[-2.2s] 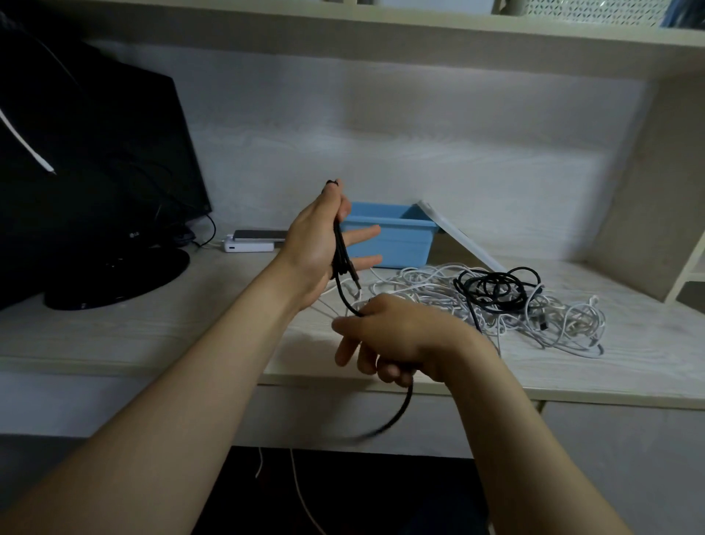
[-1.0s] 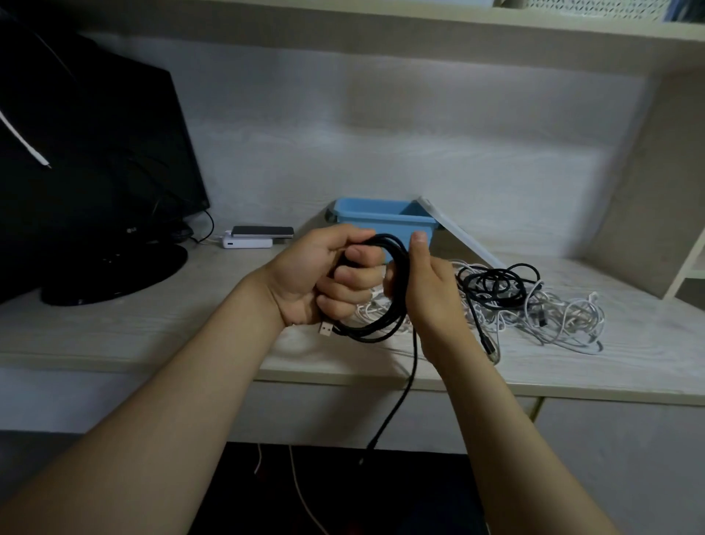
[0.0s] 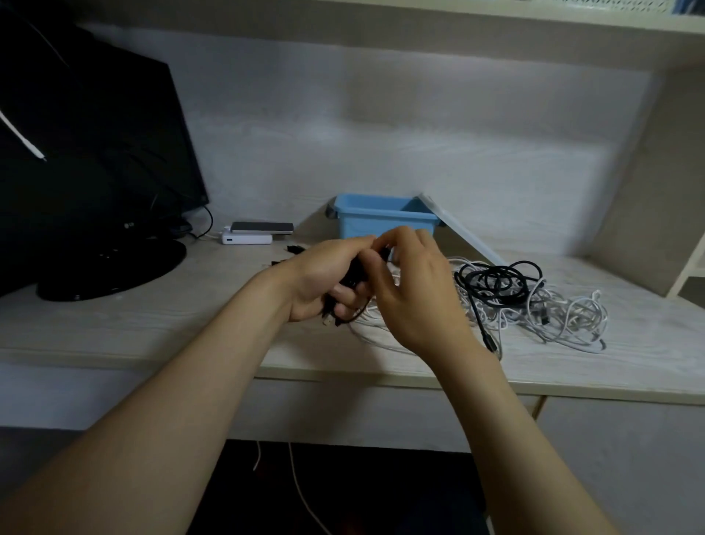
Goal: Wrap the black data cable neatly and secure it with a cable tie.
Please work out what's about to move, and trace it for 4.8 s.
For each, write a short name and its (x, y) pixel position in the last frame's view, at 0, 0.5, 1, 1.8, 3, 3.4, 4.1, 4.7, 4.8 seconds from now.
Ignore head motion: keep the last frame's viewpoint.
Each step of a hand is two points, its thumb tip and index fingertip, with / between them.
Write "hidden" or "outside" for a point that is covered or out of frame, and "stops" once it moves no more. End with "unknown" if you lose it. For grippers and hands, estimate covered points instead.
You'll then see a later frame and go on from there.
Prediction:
black USB cable: (355, 281) (357, 293) (336, 266) (267, 230) (293, 237) (292, 238) (271, 242) (335, 234) (347, 234)
bunch of black and green cable ties: (291, 253) (291, 253) (291, 253) (291, 255) (317, 243) (317, 246) (299, 243) stops
black cable tie: hidden hidden hidden hidden hidden (322, 217) (342, 202) (349, 198) (354, 197)
left hand: (378, 236)/(379, 271) (353, 271)/(376, 253) (340, 281)/(366, 270) (286, 228)/(285, 231) (317, 230)/(323, 227) (317, 230)/(323, 223) (289, 232)/(284, 235) (339, 239)/(340, 224) (345, 243)/(348, 234)
right hand: (370, 253)/(377, 254) (375, 226)/(384, 265) (350, 199)/(357, 229) (291, 266)/(280, 260) (317, 220)/(324, 219) (321, 219)/(325, 220) (343, 209)/(339, 199) (338, 197)/(340, 215) (343, 200)/(353, 223)

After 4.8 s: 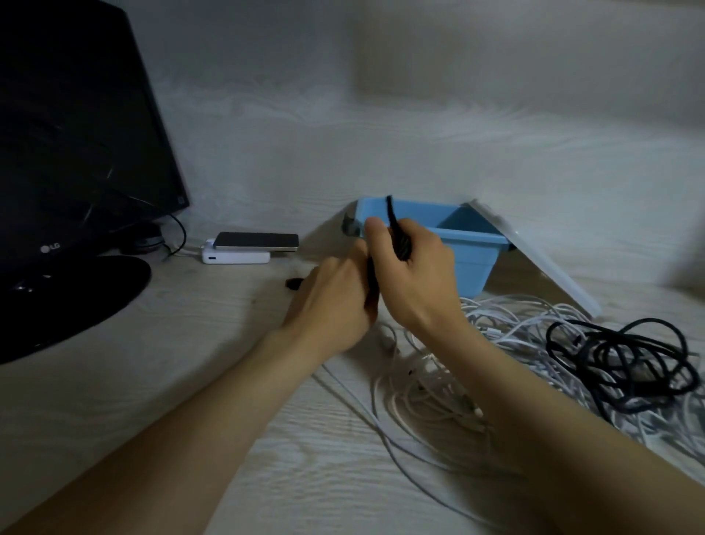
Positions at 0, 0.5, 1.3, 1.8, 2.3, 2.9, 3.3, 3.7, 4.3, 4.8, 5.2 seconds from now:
black USB cable: (377, 270) (405, 286) (384, 261) (394, 265) (389, 249) (402, 272) (410, 298) (405, 302) (402, 312) (389, 303) (381, 264)
black cable tie: (392, 216) (442, 230) (372, 257) (379, 257) (374, 266) (365, 257) (400, 273) (403, 279) (417, 278) (395, 276) (376, 283)
left hand: (373, 282)/(377, 267) (418, 311)/(415, 310) (386, 276)/(396, 281) (393, 270)/(393, 297) (372, 232)/(381, 279) (396, 252)/(397, 291) (410, 289)/(411, 292) (427, 300)/(414, 284) (411, 282)/(410, 296) (390, 278)/(407, 287) (361, 244)/(370, 265)
right hand: (373, 221)/(388, 257) (426, 250)/(444, 273) (395, 266)/(394, 271) (388, 269)/(399, 302) (385, 270)/(395, 301) (413, 276)/(407, 289) (424, 246)/(401, 261) (419, 255)/(409, 255) (420, 253)/(420, 259) (399, 257)/(398, 259) (387, 280)/(383, 284)

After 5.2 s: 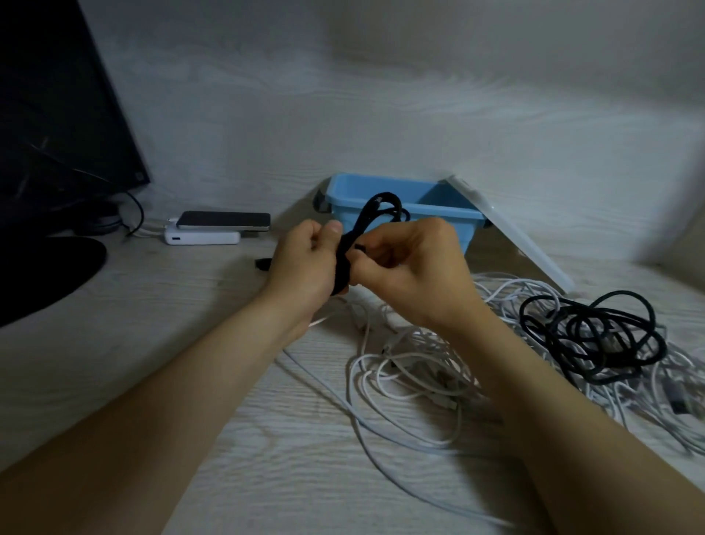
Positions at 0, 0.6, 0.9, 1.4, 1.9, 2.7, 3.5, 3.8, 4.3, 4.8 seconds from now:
black USB cable: (352, 240) (354, 231) (350, 234) (342, 232) (339, 229) (367, 173) hidden hidden hidden hidden
black USB cable: (592, 338) (592, 338) (592, 338) (592, 338) (592, 338) (592, 338) (592, 338) (592, 338) (555, 341) (632, 149)
black cable tie: (347, 259) (346, 248) (340, 247) (339, 238) (336, 238) (386, 178) hidden hidden hidden hidden
left hand: (332, 219)/(341, 241) (335, 213)/(328, 237) (327, 213)/(321, 242) (336, 252)/(350, 244) (353, 241)/(365, 259) (348, 271)/(364, 272) (385, 282)/(388, 274) (448, 278)/(454, 276) (513, 382)/(514, 334) (574, 364)/(521, 266)
right hand: (357, 255)/(353, 259) (359, 252)/(356, 261) (361, 252)/(352, 257) (350, 243)/(349, 252) (350, 237)/(339, 245) (377, 175)/(389, 178) (427, 212)/(420, 189) (513, 248)/(520, 231) (598, 325)/(594, 311) outside

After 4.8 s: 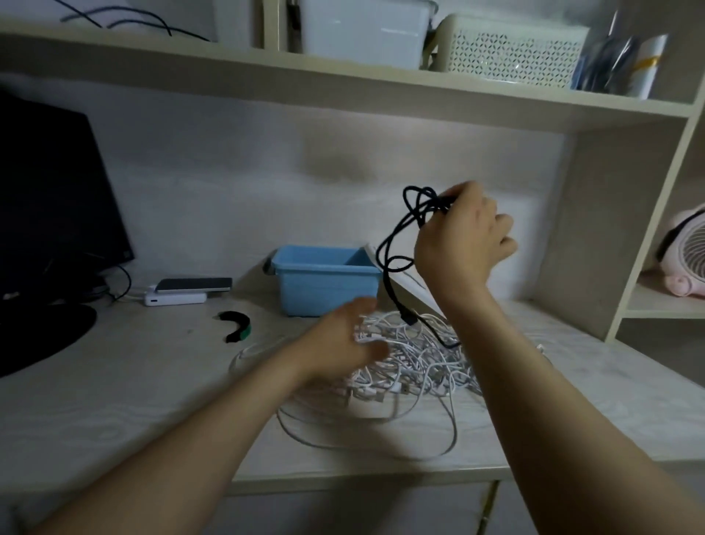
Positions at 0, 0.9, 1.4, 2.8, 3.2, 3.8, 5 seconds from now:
black USB cable: (416, 234) (198, 263) (215, 291) (319, 381) (308, 384) (261, 400) (295, 343)
left hand: (399, 349)/(382, 299) (201, 239)/(226, 257) (215, 264)/(230, 274) (259, 295)/(258, 271) (251, 261)/(247, 274) (255, 274)/(250, 288) (287, 287)/(285, 298)
right hand: (454, 221)/(450, 199) (256, 315)/(277, 323) (254, 320)/(268, 355) (288, 296)/(274, 296) (292, 299)/(292, 314) (264, 397)/(241, 410) (312, 302)/(281, 314)

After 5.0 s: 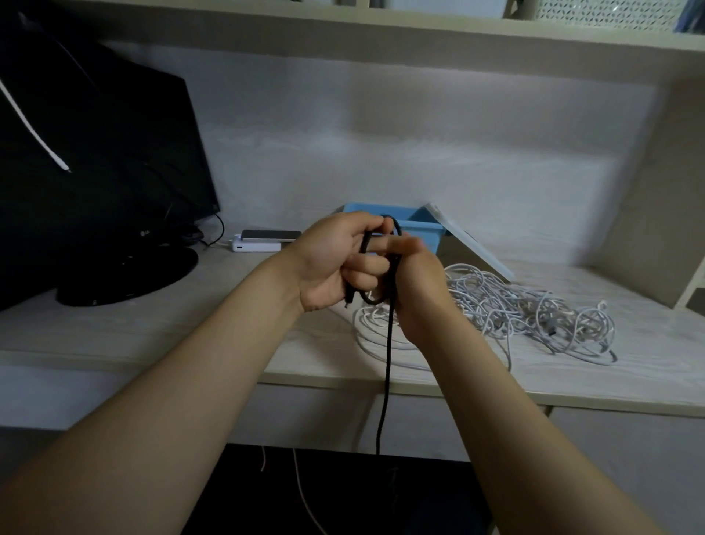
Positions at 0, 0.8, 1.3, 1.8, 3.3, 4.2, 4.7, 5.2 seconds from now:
black USB cable: (381, 276) (421, 363) (396, 301) (395, 325) (349, 357) (399, 341) (386, 315) (354, 275)
left hand: (383, 225)/(386, 231) (351, 245)/(359, 253) (380, 225)/(356, 237) (365, 208)/(363, 229) (396, 199)/(395, 220) (375, 236)/(385, 256) (382, 232)/(371, 241) (376, 205)/(371, 225)
right hand: (396, 243)/(370, 251) (376, 253)/(381, 244) (402, 236)/(380, 239) (385, 270)/(361, 287) (342, 290)/(333, 280) (395, 245)/(386, 251) (422, 210)/(393, 258) (355, 281)/(335, 315)

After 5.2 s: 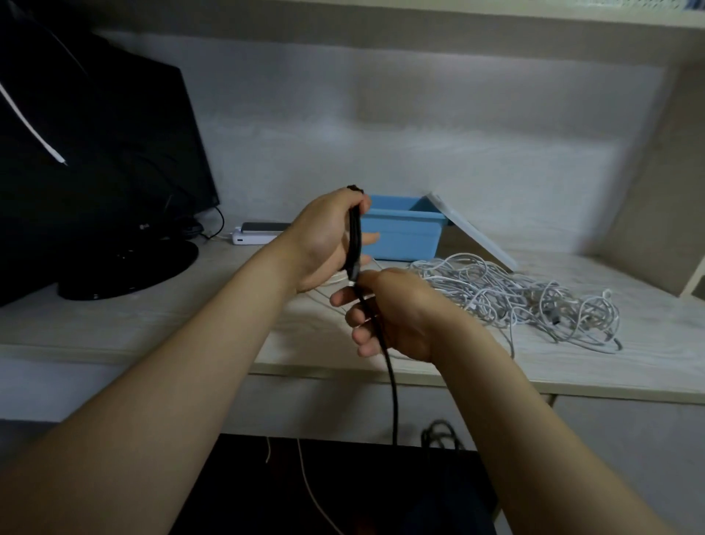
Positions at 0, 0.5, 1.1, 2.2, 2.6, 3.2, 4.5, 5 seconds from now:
black USB cable: (355, 265) (375, 272) (360, 258) (365, 273) (356, 273) (342, 273) (357, 261) (359, 259)
left hand: (377, 192)/(371, 214) (388, 231)/(390, 274) (360, 206)/(369, 209) (368, 238)/(351, 251) (369, 211)/(358, 226) (348, 199)/(350, 214) (365, 231)/(366, 258) (370, 234)/(365, 255)
right hand: (356, 271)/(336, 305) (405, 218)/(394, 227) (386, 278)/(369, 290) (419, 266)/(391, 268) (383, 265)/(364, 273) (364, 278)/(360, 293) (385, 277)/(358, 247) (395, 268)/(374, 268)

